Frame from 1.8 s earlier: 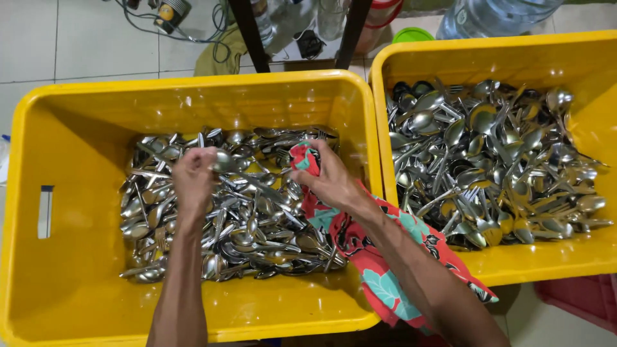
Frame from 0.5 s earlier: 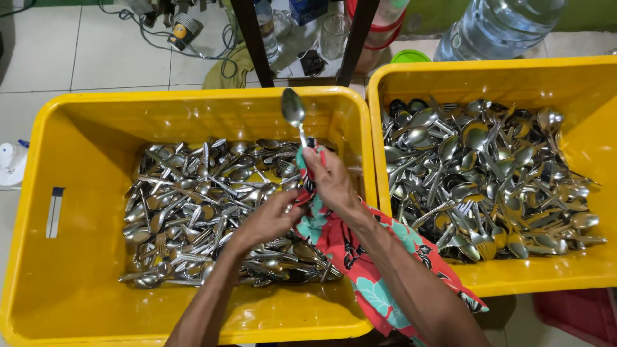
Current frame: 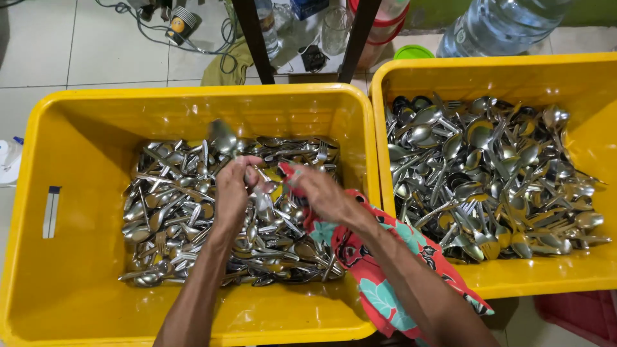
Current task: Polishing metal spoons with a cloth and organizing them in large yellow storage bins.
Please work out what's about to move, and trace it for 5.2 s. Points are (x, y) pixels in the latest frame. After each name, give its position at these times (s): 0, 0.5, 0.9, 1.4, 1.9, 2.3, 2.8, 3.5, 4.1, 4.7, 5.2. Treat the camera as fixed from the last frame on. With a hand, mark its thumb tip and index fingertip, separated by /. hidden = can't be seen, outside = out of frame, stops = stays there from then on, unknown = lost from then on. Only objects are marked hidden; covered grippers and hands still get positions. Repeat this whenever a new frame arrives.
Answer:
red floral cloth: (371, 255) (376, 254) (378, 255) (374, 256) (365, 250) (366, 249) (376, 255) (341, 225) (337, 223) (348, 241) (352, 245)
metal spoon: (241, 162) (285, 184) (289, 179) (294, 182) (282, 174) (291, 175) (290, 180) (264, 158) (244, 152) (268, 149) (288, 146)
left hand: (239, 162)/(257, 163) (275, 184)/(288, 196) (283, 186)/(298, 199) (286, 188)/(297, 199) (278, 183)/(292, 190) (285, 187)/(298, 203) (290, 192)/(294, 198) (289, 180)/(278, 188) (266, 172)/(262, 181) (307, 194)/(317, 205) (288, 188)/(302, 194)
right hand: (294, 176)/(280, 182) (289, 173)/(285, 170) (295, 170)/(300, 174) (303, 159)/(308, 164) (324, 144)/(323, 133) (307, 151)/(304, 146) (292, 162)/(291, 162) (333, 141)/(325, 143) (330, 191)/(319, 175) (314, 156)/(317, 161) (295, 189)/(292, 194)

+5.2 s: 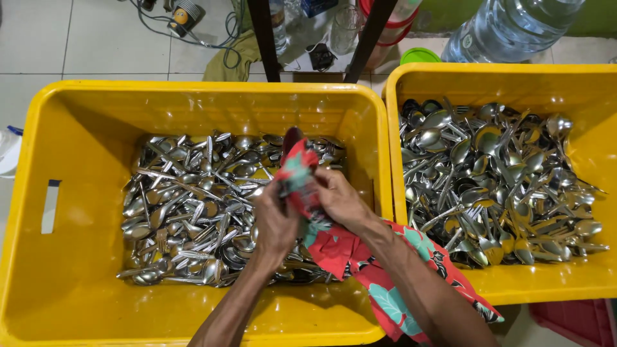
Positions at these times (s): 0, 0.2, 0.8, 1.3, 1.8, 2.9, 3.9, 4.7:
red floral cloth: (357, 246) (352, 243) (352, 255) (359, 257) (355, 247) (347, 245) (368, 261) (336, 233)
metal spoon: (292, 145) (310, 140) (280, 166) (234, 186) (292, 172) (299, 156) (226, 156) (577, 224)
left hand: (291, 187)/(306, 193) (297, 190)/(293, 212) (277, 158)/(294, 142) (182, 149)/(208, 140) (279, 175)/(293, 171) (289, 179)/(306, 192) (188, 145)/(202, 137) (274, 157)/(267, 164)
right hand: (299, 188)/(296, 194) (315, 167)/(308, 173) (295, 191)/(292, 206) (290, 201)/(294, 216) (298, 176)/(298, 169) (321, 151)/(316, 171) (278, 207)/(280, 217) (308, 180)/(305, 175)

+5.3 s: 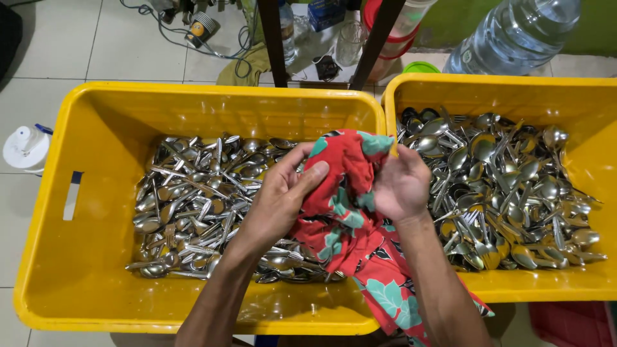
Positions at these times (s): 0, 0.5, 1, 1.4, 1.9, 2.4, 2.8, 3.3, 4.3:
red floral cloth: (352, 222) (426, 202) (441, 172) (360, 211) (371, 214) (368, 229) stops
metal spoon: hidden hidden hidden hidden (213, 156) (230, 148) (301, 169) (310, 171) hidden
left hand: (322, 168)/(334, 152) (387, 273)/(375, 199) (450, 336)/(440, 323) (230, 192)/(234, 189) (222, 178)/(215, 177) (241, 149)/(242, 148) (272, 138)/(275, 143) (275, 143)/(279, 147) (258, 184)/(261, 194)
right hand: (399, 142)/(369, 137) (461, 146)/(460, 105) (437, 85)/(428, 73) (345, 120)/(342, 113) (340, 134)/(342, 117) (331, 149)/(333, 137) (330, 158)/(331, 144) (311, 176)/(307, 163) (322, 151)/(326, 147)

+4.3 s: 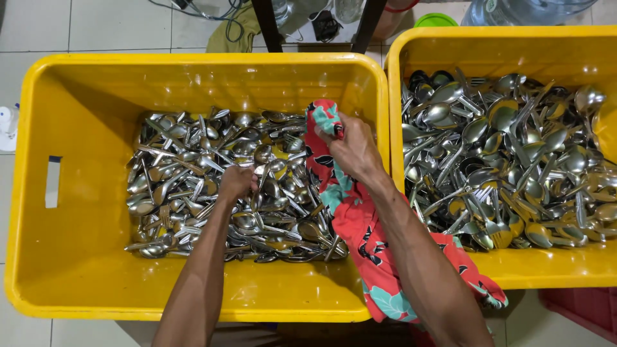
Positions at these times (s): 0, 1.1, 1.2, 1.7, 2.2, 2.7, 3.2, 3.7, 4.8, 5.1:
red floral cloth: (366, 227) (368, 232) (373, 241) (374, 247) (366, 238) (367, 243) (372, 251) (375, 250) (378, 248) (373, 253)
metal spoon: hidden (283, 151) (281, 161) (276, 167) (287, 153) (281, 157) (289, 167) stops
left hand: (254, 168)/(259, 179) (272, 169)/(281, 176) (273, 171)/(284, 176) (275, 169)/(289, 174) (273, 169)/(281, 186) (270, 168)/(282, 185) (281, 175)/(295, 188) (281, 178)/(294, 195) stops
right hand: (317, 136)/(321, 131) (332, 124)/(321, 109) (312, 147)/(297, 125) (301, 149)/(280, 137) (326, 119)/(325, 115) (326, 130)/(322, 122) (312, 139)/(303, 141) (311, 149)/(310, 137) stops

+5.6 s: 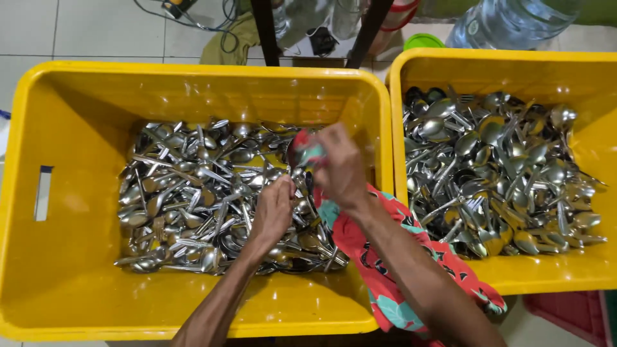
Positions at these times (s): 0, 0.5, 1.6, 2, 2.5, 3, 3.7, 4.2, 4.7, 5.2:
red floral cloth: (376, 255) (370, 251) (387, 249) (379, 255) (368, 251) (371, 253) (367, 238) (367, 240) (372, 249) (378, 251)
metal spoon: (292, 169) (289, 165) (284, 165) (281, 165) (284, 161) (283, 167) (298, 145) (308, 164) (315, 180) (331, 157)
left hand: (284, 183)/(293, 202) (280, 182)/(293, 197) (282, 191)/(291, 203) (275, 181)/(287, 195) (277, 174)/(280, 191) (275, 178)/(284, 195) (302, 169)/(301, 189) (304, 172)/(310, 170) (299, 173)/(305, 168) (331, 193)/(332, 207)
right hand: (315, 158)/(310, 146) (317, 145)/(311, 135) (299, 171)/(288, 163) (311, 157)/(300, 148) (313, 150)/(305, 140) (297, 149)/(294, 138) (301, 163)/(303, 141) (307, 166)/(306, 129) (309, 156)/(312, 152) (335, 122)/(339, 134)

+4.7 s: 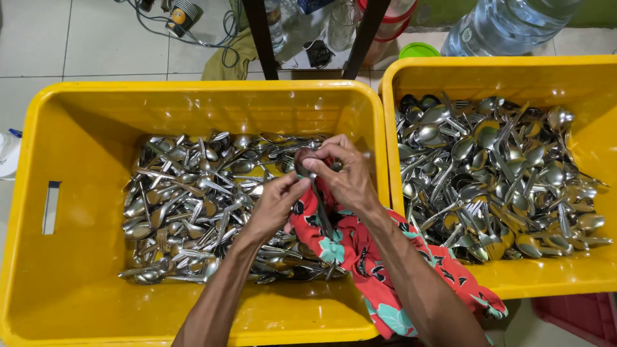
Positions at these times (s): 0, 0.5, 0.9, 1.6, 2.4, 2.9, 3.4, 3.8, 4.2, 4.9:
red floral cloth: (371, 255) (377, 257) (367, 244) (372, 254) (378, 261) (378, 266) (380, 268) (380, 270) (366, 244) (375, 268)
metal spoon: (314, 188) (329, 166) (336, 156) (327, 160) (290, 173) (265, 169) (298, 156) (302, 160) (291, 160) (293, 166)
left hand: (299, 182)/(305, 177) (330, 201)/(332, 214) (294, 175)/(303, 182) (325, 197)/(320, 212) (270, 183)/(266, 157) (234, 178)/(241, 181) (282, 187)/(290, 186) (287, 190)/(293, 193) (279, 185)/(278, 188) (280, 191)/(288, 196)
right hand: (308, 165)/(311, 161) (332, 132)/(336, 143) (351, 122)/(348, 136) (332, 132)/(330, 140) (310, 165)/(312, 177) (315, 191)/(314, 147) (287, 173)/(282, 166) (295, 158)/(297, 161) (335, 133)/(340, 131) (296, 146)/(293, 145)

